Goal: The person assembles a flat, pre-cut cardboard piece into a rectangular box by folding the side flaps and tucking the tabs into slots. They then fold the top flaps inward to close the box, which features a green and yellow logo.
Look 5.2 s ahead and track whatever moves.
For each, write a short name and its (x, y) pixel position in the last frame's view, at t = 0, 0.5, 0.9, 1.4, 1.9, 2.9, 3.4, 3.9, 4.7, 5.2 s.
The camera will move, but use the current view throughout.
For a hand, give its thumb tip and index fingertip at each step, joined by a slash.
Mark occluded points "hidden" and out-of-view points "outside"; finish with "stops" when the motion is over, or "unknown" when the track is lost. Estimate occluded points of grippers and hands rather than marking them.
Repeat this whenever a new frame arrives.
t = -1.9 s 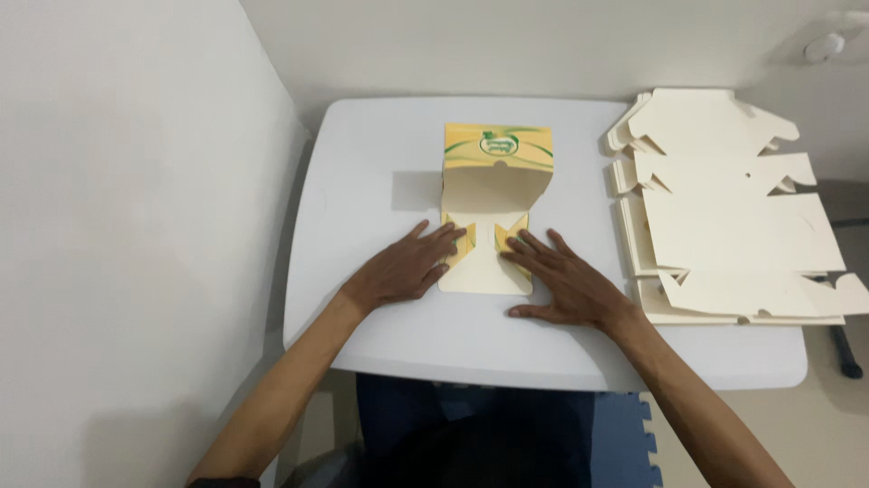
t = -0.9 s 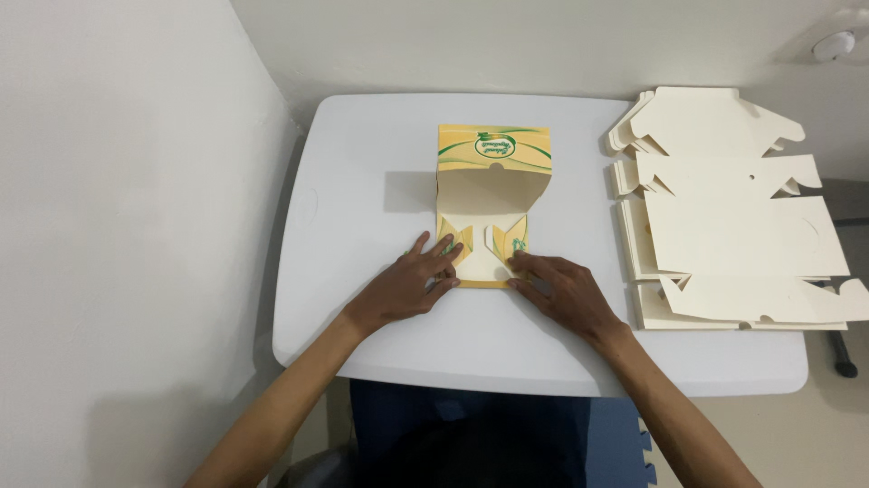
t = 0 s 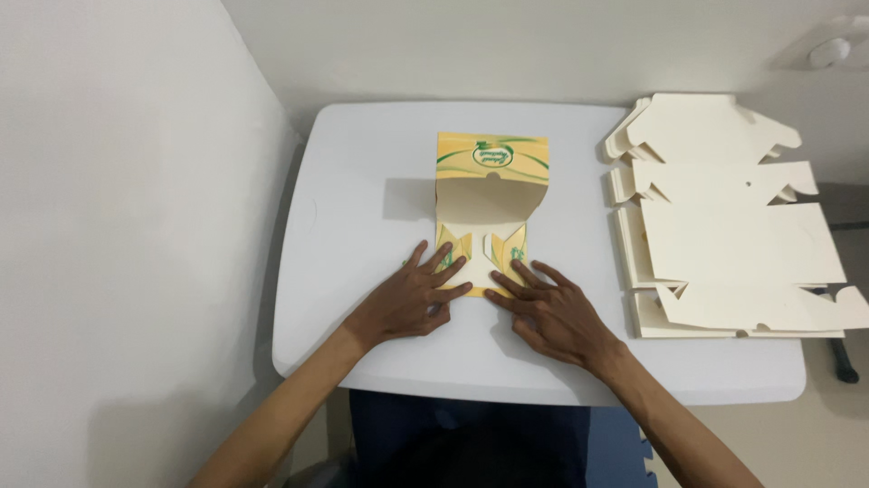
yellow and green cardboard snack box: (487, 213) (482, 222) (483, 221) (490, 229) (485, 241) (507, 230) (505, 237) (507, 233) (504, 242) (500, 245)
left hand: (445, 303)/(475, 288) (461, 311)/(479, 287) (461, 315)/(484, 284) (528, 356)/(546, 306) (445, 278)/(426, 188) (427, 271)/(455, 240) (470, 238)/(429, 177) (452, 245)/(453, 162) (451, 242)/(443, 187) (450, 247)/(436, 190)
right hand: (515, 316)/(485, 296) (501, 323)/(489, 302) (515, 301)/(502, 293) (512, 265)/(518, 220) (532, 245)/(505, 210) (548, 248)/(535, 255) (538, 227)/(590, 180) (565, 225)/(572, 175) (557, 245)/(563, 187) (546, 249)/(559, 195)

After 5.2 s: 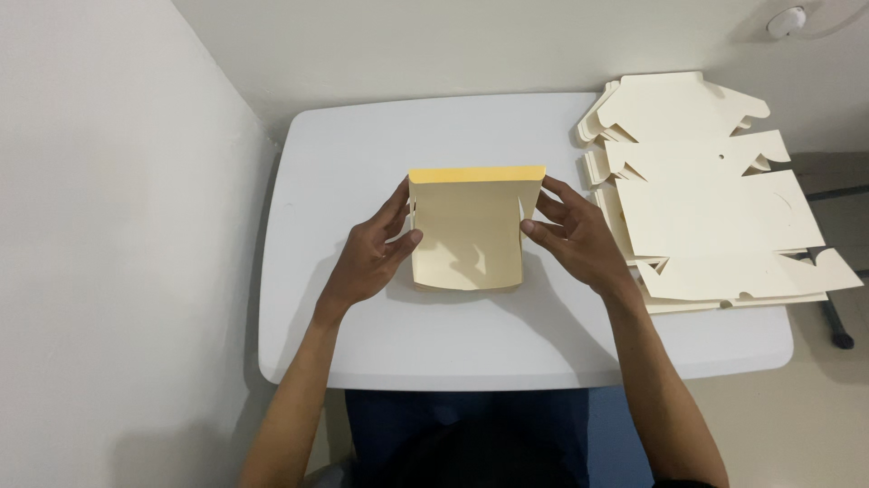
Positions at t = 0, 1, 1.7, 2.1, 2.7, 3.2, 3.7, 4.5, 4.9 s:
left hand: (421, 235)/(405, 181) (408, 227)/(410, 190) (402, 227)/(408, 188) (401, 239)/(400, 203) (409, 258)/(409, 218) (407, 271)/(413, 221) (405, 257)/(402, 201) (420, 231)/(412, 186) (415, 232)/(412, 192)
right hand: (517, 230)/(527, 175) (521, 232)/(524, 179) (521, 248)/(517, 194) (508, 247)/(514, 197) (511, 265)/(511, 221) (512, 256)/(510, 211) (509, 257)/(508, 214) (509, 232)/(514, 192) (514, 232)/(515, 193)

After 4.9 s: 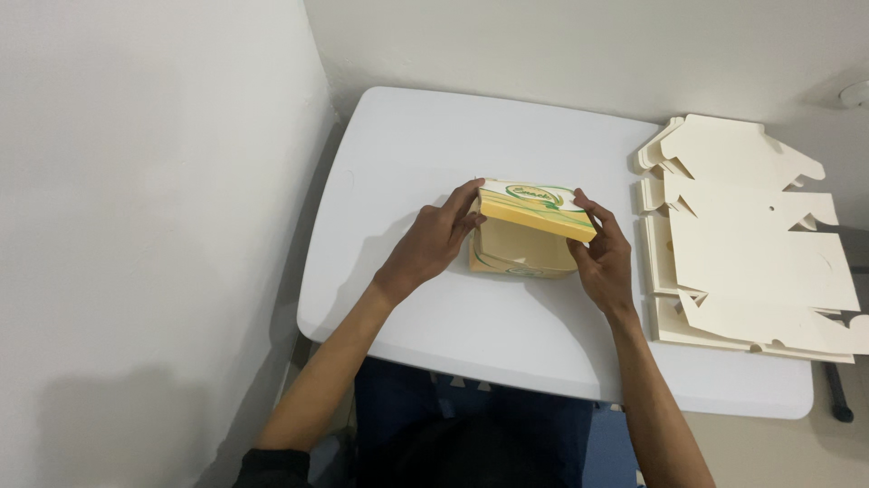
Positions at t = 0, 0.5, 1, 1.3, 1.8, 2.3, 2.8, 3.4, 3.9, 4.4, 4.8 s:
left hand: (480, 217)/(483, 178) (473, 227)/(481, 187) (484, 192)/(485, 166) (486, 197)/(483, 170) (473, 225)/(476, 181) (499, 240)/(486, 189) (491, 252)/(500, 214) (493, 251)/(502, 215) (485, 232)/(499, 206) (488, 237)/(479, 200) (475, 250)/(474, 243)
right hand: (567, 238)/(578, 200) (565, 237)/(575, 205) (566, 233)/(576, 199) (565, 234)/(574, 201) (563, 236)/(573, 203) (575, 246)/(568, 212) (552, 264)/(547, 227) (546, 268)/(543, 236) stops

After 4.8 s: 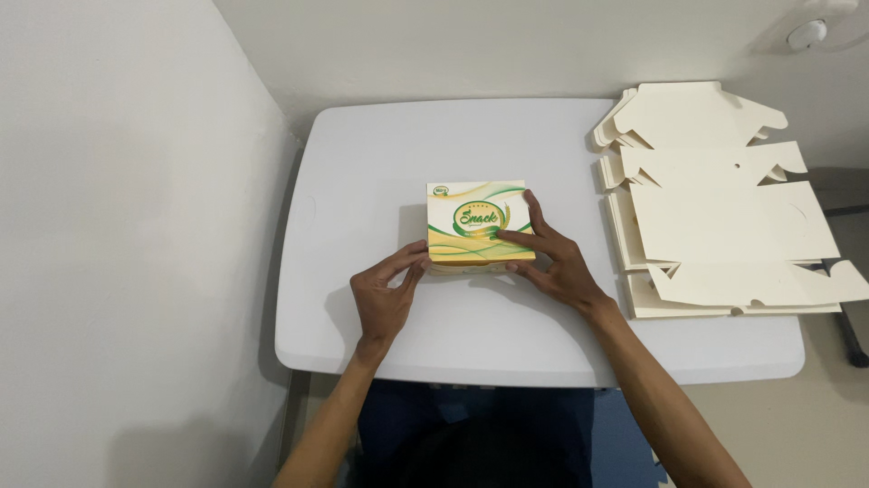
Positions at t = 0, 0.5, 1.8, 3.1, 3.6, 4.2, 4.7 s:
left hand: (431, 260)/(429, 253) (432, 259)/(425, 261) (439, 267)/(434, 260) (437, 266)/(428, 227) (438, 266)/(430, 239) (440, 247)/(434, 226) (443, 240)/(431, 221)
right hand: (505, 264)/(499, 236) (505, 264)/(499, 236) (455, 264)/(442, 251) (450, 256)/(428, 250) (445, 254)/(431, 233) (506, 223)/(530, 184) (496, 227)/(529, 184)

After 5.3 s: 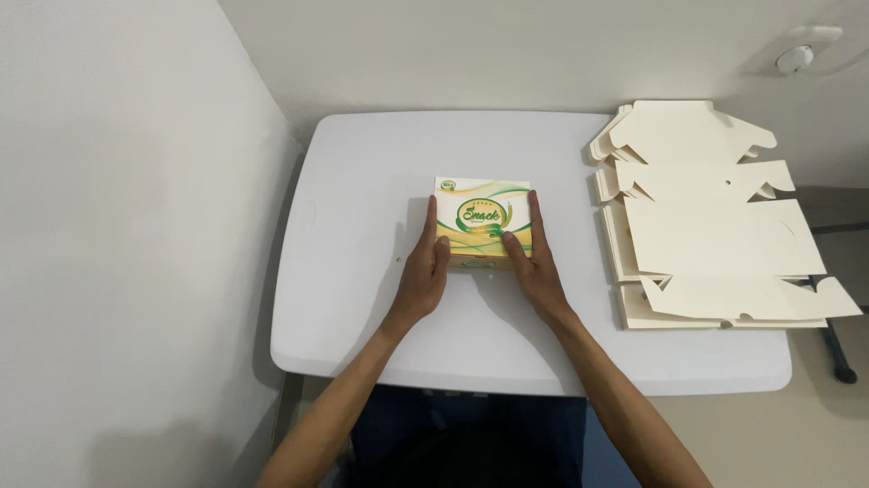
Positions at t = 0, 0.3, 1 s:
yellow and green cardboard snack box: (482, 222) (483, 223) (344, 128)
left hand: (446, 240)/(435, 204) (445, 241)/(439, 201) (359, 156)/(363, 123)

